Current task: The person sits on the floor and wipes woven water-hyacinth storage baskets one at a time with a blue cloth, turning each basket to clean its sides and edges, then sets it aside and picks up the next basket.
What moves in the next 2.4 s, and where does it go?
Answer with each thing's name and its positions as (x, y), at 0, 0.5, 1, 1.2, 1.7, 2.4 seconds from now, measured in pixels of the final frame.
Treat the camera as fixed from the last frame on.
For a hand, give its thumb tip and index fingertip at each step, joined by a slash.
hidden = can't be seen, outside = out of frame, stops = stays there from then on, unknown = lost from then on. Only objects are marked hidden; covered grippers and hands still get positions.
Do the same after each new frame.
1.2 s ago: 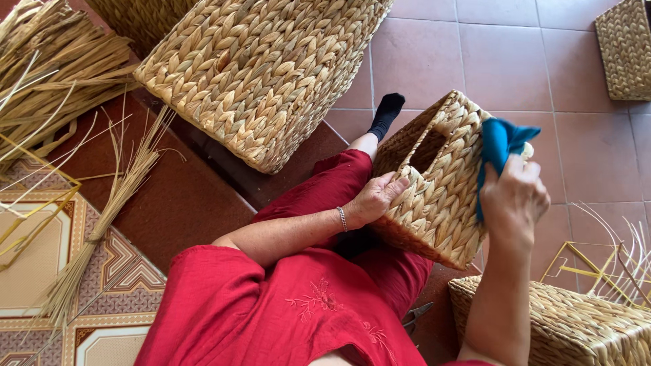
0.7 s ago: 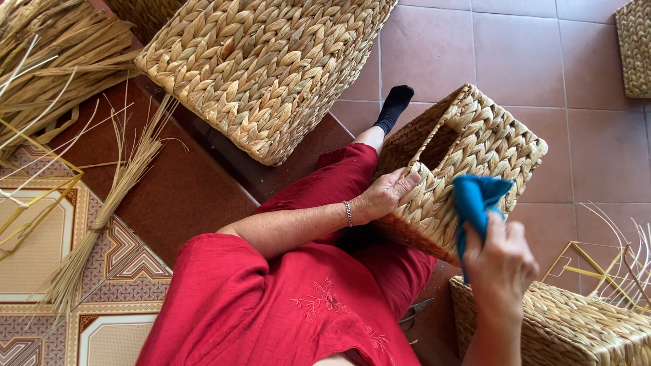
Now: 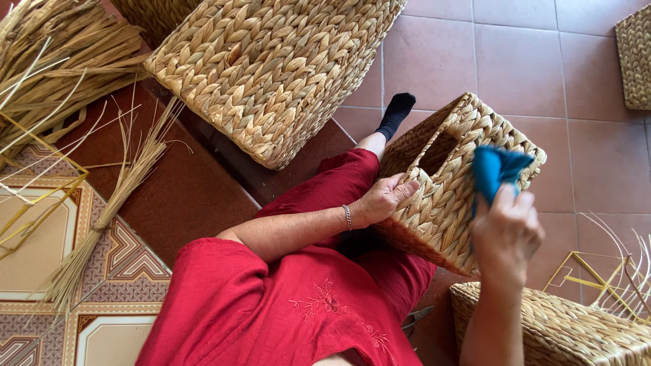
blue cloth: (495, 173) (499, 166) (485, 157) (431, 190) (508, 109) (458, 175)
left hand: (415, 183)/(422, 183) (413, 182)/(423, 183) (409, 175)/(424, 179) (405, 173)/(424, 185) (404, 176)/(418, 181) (405, 169)/(422, 180)
right hand: (479, 196)/(503, 196) (492, 187)/(515, 183) (471, 182)/(492, 181) (426, 218)/(443, 201) (500, 128)/(522, 126) (454, 198)/(476, 186)

